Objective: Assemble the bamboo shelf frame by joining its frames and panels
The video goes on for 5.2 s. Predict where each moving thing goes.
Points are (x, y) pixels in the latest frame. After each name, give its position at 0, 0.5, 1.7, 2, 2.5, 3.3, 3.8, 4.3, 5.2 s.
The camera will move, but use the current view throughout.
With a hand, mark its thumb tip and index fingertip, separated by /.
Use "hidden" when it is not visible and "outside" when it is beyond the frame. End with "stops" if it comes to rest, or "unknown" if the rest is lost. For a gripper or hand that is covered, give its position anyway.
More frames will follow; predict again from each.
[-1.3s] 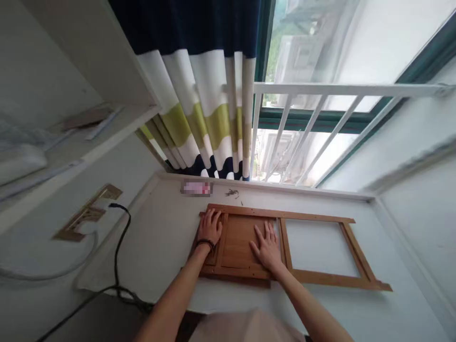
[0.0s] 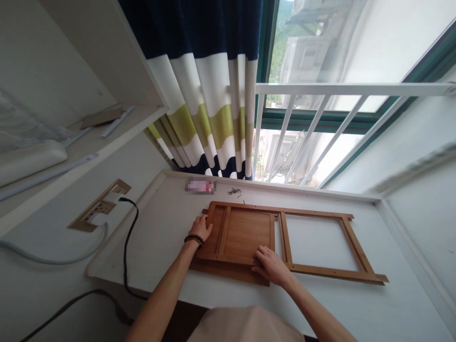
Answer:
bamboo ladder-like side frame: (286, 238) (285, 237) (289, 242) (290, 245) (289, 244) (290, 245) (290, 245) (294, 254) (296, 249)
left hand: (210, 224)/(207, 217) (215, 232)/(212, 218) (204, 235)/(202, 228) (204, 235)/(202, 228) (204, 235)/(202, 228) (204, 235)/(201, 228) (204, 235)/(202, 228) (207, 239)/(204, 231) (215, 235)/(212, 228)
right hand: (254, 270)/(255, 261) (250, 259)/(254, 254) (249, 266)/(259, 267) (249, 268)/(255, 258) (250, 266)/(256, 261) (249, 266)/(257, 263) (250, 266)/(257, 263) (257, 260)/(259, 266) (287, 245)/(290, 235)

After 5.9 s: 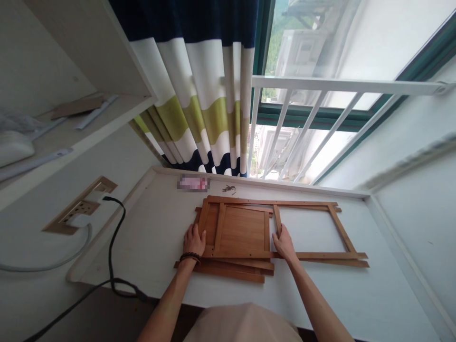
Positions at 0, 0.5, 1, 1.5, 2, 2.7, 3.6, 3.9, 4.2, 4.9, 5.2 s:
bamboo ladder-like side frame: (279, 226) (261, 245) (225, 229) (251, 223) (304, 226) (308, 242) (277, 284) stops
bamboo ladder-like side frame: (276, 230) (276, 230) (276, 230) (276, 230) (276, 230) (222, 238) (193, 228) (201, 224) (208, 227) (177, 245) (183, 248)
left hand: (203, 232)/(196, 224) (184, 238)/(177, 232) (165, 225)/(159, 227) unknown
right hand: (276, 234)/(279, 226) (257, 251)/(257, 250) (237, 232)/(238, 236) (259, 228)/(263, 234) (305, 228)/(308, 239) (312, 245)/(317, 249) (230, 246)/(229, 243) (226, 246)/(225, 240) (220, 260)/(221, 250) (230, 265)/(236, 233) (214, 284)/(219, 254)

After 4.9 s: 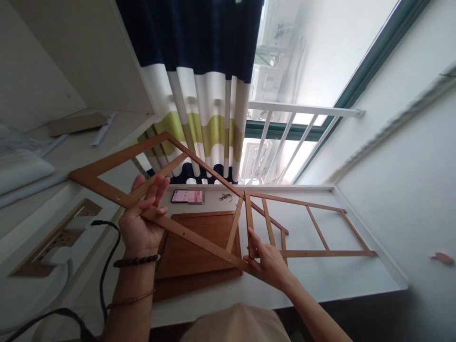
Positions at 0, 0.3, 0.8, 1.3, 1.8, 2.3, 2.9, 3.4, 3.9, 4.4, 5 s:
bamboo ladder-like side frame: (234, 226) (239, 228) (243, 221) (222, 203) (199, 186) (204, 191) (254, 201) (273, 200) (299, 173) (305, 175) (308, 182)
bamboo shelf panel: (199, 247) (199, 247) (199, 247) (199, 247) (199, 247) (199, 247) (199, 247) (199, 247) (199, 247) (206, 236) (197, 241)
bamboo shelf panel: (204, 269) (204, 269) (204, 269) (204, 269) (204, 269) (204, 269) (204, 269) (204, 269) (204, 269) (204, 269) (194, 274)
left hand: (156, 200)/(143, 178) (160, 201)/(149, 180) (216, 208)/(192, 184) (173, 178)/(180, 172) (134, 146)/(146, 155) (117, 134)/(134, 145) (229, 148)/(231, 157) (261, 135)/(267, 144) (214, 224)/(206, 212) (233, 235)/(235, 235) (224, 241)/(229, 231)
right hand: (252, 257)/(251, 228) (246, 273)/(241, 249) (248, 261)/(241, 249) (248, 257)/(244, 244) (238, 251)/(238, 236) (242, 246)/(245, 233) (282, 196)/(276, 190) (321, 184)/(311, 192) (372, 166)/(357, 178) (366, 175)/(348, 184) (357, 178)/(342, 187)

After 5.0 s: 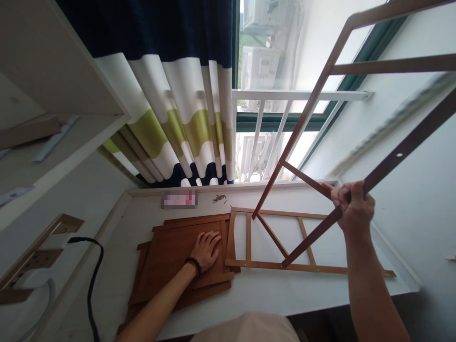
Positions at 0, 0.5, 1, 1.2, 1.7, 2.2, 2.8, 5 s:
bamboo shelf panel: (182, 256) (184, 252) (173, 259) (171, 260) (171, 262) (170, 261) (164, 263) (198, 234)
bamboo shelf panel: (184, 287) (186, 283) (174, 296) (172, 299) (159, 299) stops
bamboo shelf panel: (187, 297) (189, 295) (184, 303) (183, 304) (197, 294) (206, 287) stops
left hand: (217, 248)/(223, 236) (235, 243)/(236, 244) (218, 240)/(222, 225) (211, 236)/(208, 220) (232, 223)/(227, 221) (232, 232)/(230, 227) (210, 225)/(209, 224) (161, 236)/(169, 240)
right hand: (364, 183)/(345, 193) (367, 186)/(348, 195) (368, 187)/(350, 198) (374, 189)/(353, 199) (360, 178)/(340, 191) (357, 184)/(339, 195) (348, 192)/(330, 204) (341, 198)/(328, 207)

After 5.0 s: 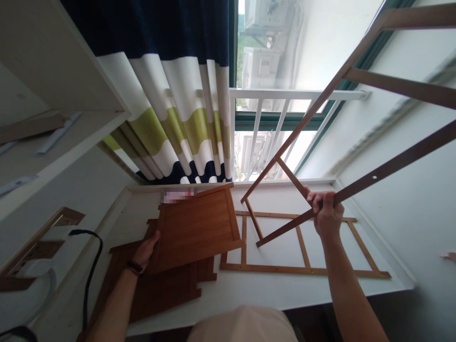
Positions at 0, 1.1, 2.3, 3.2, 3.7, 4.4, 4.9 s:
bamboo ladder-like side frame: (293, 178) (285, 181) stops
bamboo shelf panel: (195, 230) hidden (213, 233) (214, 234) (208, 235) (214, 231) (219, 228)
right hand: (332, 193)/(319, 202) (321, 198)/(310, 210) (322, 200)/(306, 206) stops

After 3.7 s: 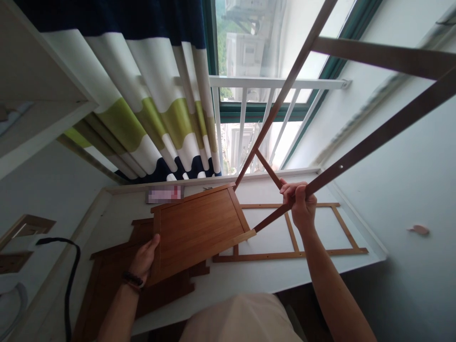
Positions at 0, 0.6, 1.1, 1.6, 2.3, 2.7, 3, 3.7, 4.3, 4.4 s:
bamboo ladder-like side frame: (269, 170) (270, 170) (271, 170) (270, 171) (275, 174) (276, 176) stops
bamboo shelf panel: (198, 231) (204, 227) (209, 223) (196, 221) (212, 228) (211, 227) (208, 231) (212, 233) stops
left hand: (160, 236)/(167, 236) (168, 229)/(174, 230) (178, 232)/(184, 238) (178, 230)/(186, 237) (177, 234)/(182, 246) (174, 231)/(177, 244) (172, 234)/(174, 246) (176, 239)/(180, 251) (179, 242)/(179, 248) (180, 245)/(174, 243)
right hand: (303, 187)/(289, 195) (303, 187)/(290, 195) (304, 187)/(290, 194) (303, 187)/(289, 194) (296, 193)/(292, 190) (299, 196)/(294, 193) (299, 196)/(292, 194) (280, 210)/(280, 191) (280, 209)/(277, 196) (281, 208)/(280, 194)

